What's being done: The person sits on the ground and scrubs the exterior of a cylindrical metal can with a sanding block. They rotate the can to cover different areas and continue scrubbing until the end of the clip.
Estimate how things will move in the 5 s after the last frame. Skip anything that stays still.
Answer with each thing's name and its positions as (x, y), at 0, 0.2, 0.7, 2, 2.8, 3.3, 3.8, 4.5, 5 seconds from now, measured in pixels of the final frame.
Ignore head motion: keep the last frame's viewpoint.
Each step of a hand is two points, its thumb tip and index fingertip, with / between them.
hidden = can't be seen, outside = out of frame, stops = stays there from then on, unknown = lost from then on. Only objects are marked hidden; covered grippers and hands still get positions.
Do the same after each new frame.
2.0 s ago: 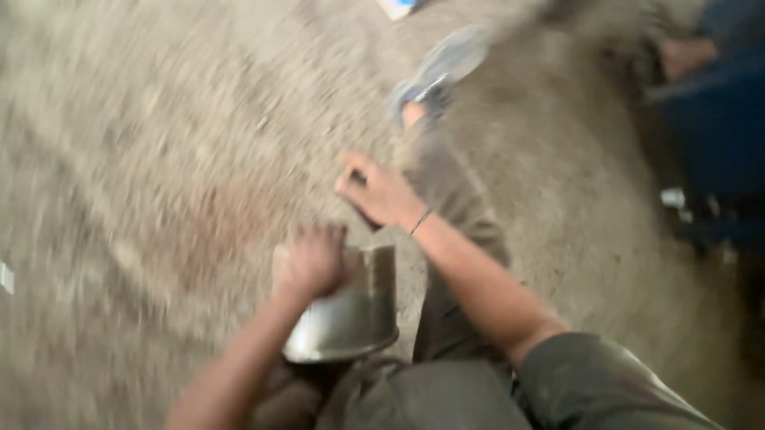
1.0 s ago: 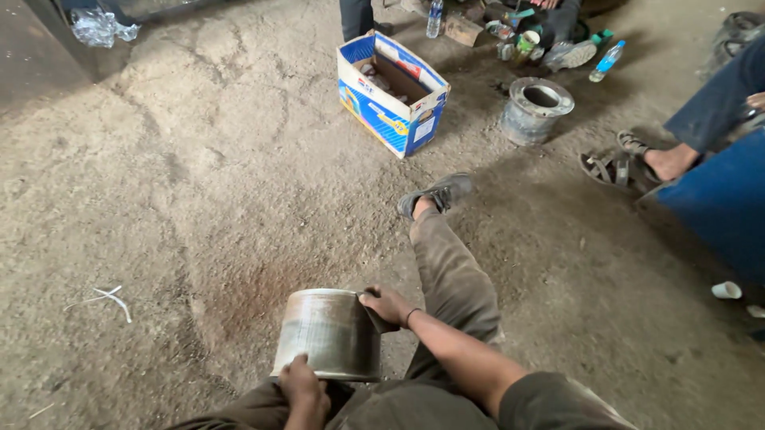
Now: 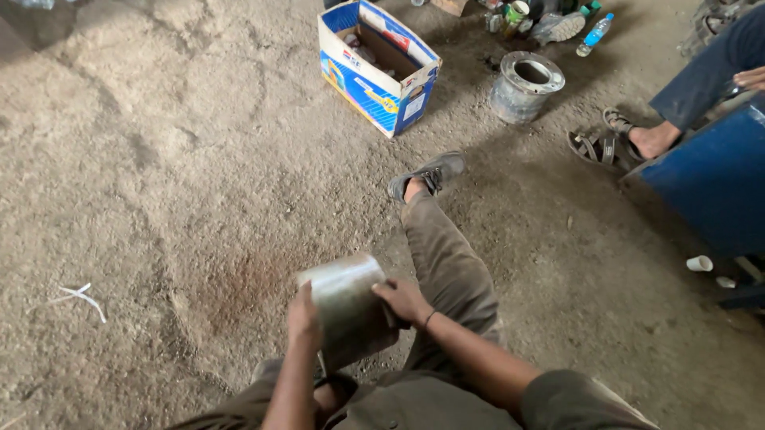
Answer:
cylindrical metal can: (347, 308) (348, 305) (351, 298) (352, 293) (353, 291) (355, 293) stops
folded gray sandpaper: (391, 311) (391, 307) (394, 290) (365, 282) (359, 286) (388, 289) (387, 282) stops
right hand: (376, 287)/(378, 288) (374, 284)/(381, 275) (382, 278)/(395, 251) (347, 320)/(352, 277) (343, 333)/(351, 278) (366, 337)/(375, 284) (367, 316)/(378, 273) (385, 273)/(389, 263) (380, 273)/(384, 265)

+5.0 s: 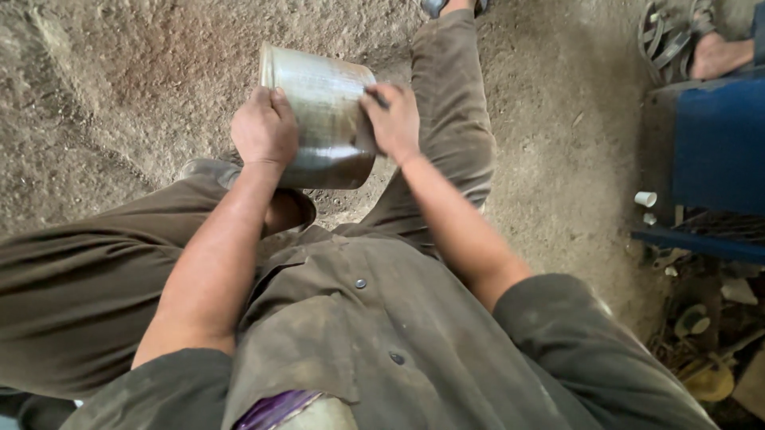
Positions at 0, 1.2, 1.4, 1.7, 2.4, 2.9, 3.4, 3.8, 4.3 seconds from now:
folded gray sandpaper: (374, 116) (394, 93) (381, 82) (375, 67) (362, 106) (362, 107) (359, 97) (353, 99) (334, 90)
left hand: (279, 91)/(275, 105) (282, 90)/(276, 102) (294, 94)/(276, 63) (319, 112)/(315, 98) (325, 116)/(315, 102) (362, 152)/(345, 95) (354, 124)/(341, 98) (319, 90)/(316, 87) (284, 68)/(302, 68)
right hand: (363, 99)/(371, 90) (416, 65)/(432, 40) (407, 66)/(415, 44) (397, 85)/(398, 81) (363, 132)/(382, 90) (386, 112)/(395, 82) (380, 103)/(393, 73) (368, 114)/(399, 71) (353, 131)/(372, 93)

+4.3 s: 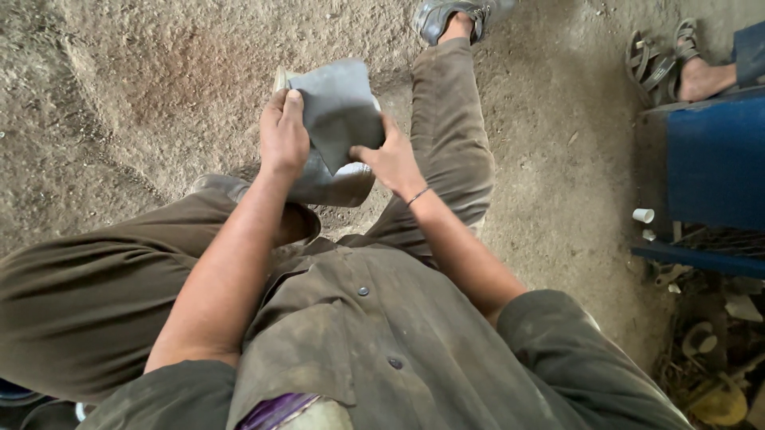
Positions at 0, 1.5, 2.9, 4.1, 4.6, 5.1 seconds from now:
folded gray sandpaper: (338, 112) (339, 119) (345, 129) (341, 149) (339, 159) (335, 163)
left hand: (292, 92)/(309, 92) (319, 120)/(317, 105) (336, 134)/(329, 116) (332, 128)/(326, 133) stops
right hand: (356, 151)/(374, 115) (364, 120)/(358, 124) (368, 132)/(368, 116) (351, 118)/(353, 121) (346, 120)/(346, 122) (338, 123)/(336, 126)

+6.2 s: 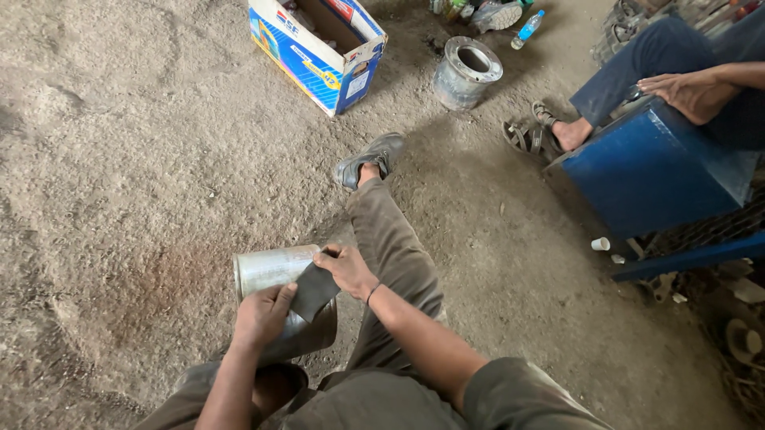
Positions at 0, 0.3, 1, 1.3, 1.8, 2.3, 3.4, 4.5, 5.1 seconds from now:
cylindrical metal can: (286, 301) (286, 301) (286, 301) (286, 301) (284, 301) (291, 297) (286, 287) stops
folded gray sandpaper: (314, 288) (312, 285) (304, 279) (307, 288) (292, 285) (320, 292) (322, 277) (336, 284) (334, 287)
left hand: (292, 286)/(288, 290) (288, 286)/(286, 289) (290, 288)/(283, 285) (297, 294)/(291, 289) (285, 283)/(274, 265) (250, 278)/(251, 288) (244, 265)/(239, 274) (242, 257)/(232, 264) (241, 254)/(234, 260)
right hand: (317, 256)/(315, 262) (318, 254)/(317, 259) (322, 268)/(310, 263) (326, 295)/(312, 279) (318, 295)/(299, 268) (329, 316)/(314, 286) (299, 331)/(311, 271) (305, 332)/(324, 272) (305, 336)/(323, 277)

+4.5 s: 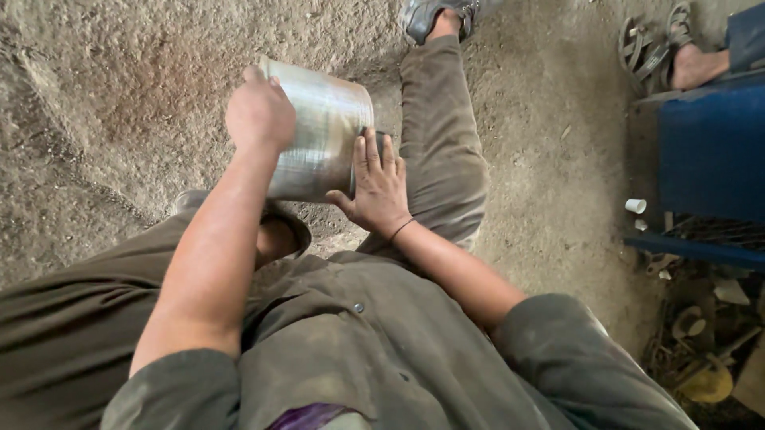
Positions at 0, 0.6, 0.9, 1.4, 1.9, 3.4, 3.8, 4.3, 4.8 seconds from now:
folded gray sandpaper: (372, 153) (368, 156) (368, 99) (370, 112) (368, 121) (357, 156) (349, 100) (353, 101) (342, 101)
right hand: (325, 192)/(361, 134) (324, 196)/(359, 139) (321, 111)/(358, 69) (321, 134)/(363, 82) (323, 149)/(362, 93) (319, 203)/(344, 139) (306, 131)/(339, 74) (303, 126)/(340, 69) (303, 124)/(332, 71)

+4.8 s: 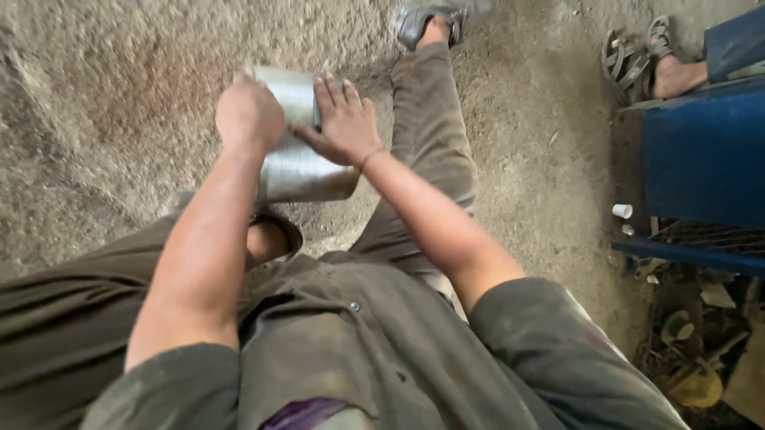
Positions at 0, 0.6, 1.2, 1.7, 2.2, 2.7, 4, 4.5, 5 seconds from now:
folded gray sandpaper: (332, 105) (322, 105) (320, 105) (311, 112) (314, 117) (328, 140) (284, 120) (292, 120) (298, 127)
left hand: (260, 84)/(248, 88) (261, 84)/(257, 95) (261, 87)/(258, 94) (264, 83)/(260, 84) (263, 84)/(264, 84) (258, 74)/(265, 75) (250, 78)/(261, 83) (252, 80)/(263, 89) (253, 80)/(258, 90)
right hand: (294, 127)/(322, 76) (281, 120)/(310, 68) (278, 130)/(306, 69) (274, 149)/(302, 84) (273, 178)/(303, 102) (287, 204)/(312, 134) (247, 182)/(271, 100) (250, 188)/(276, 103) (259, 194)/(286, 115)

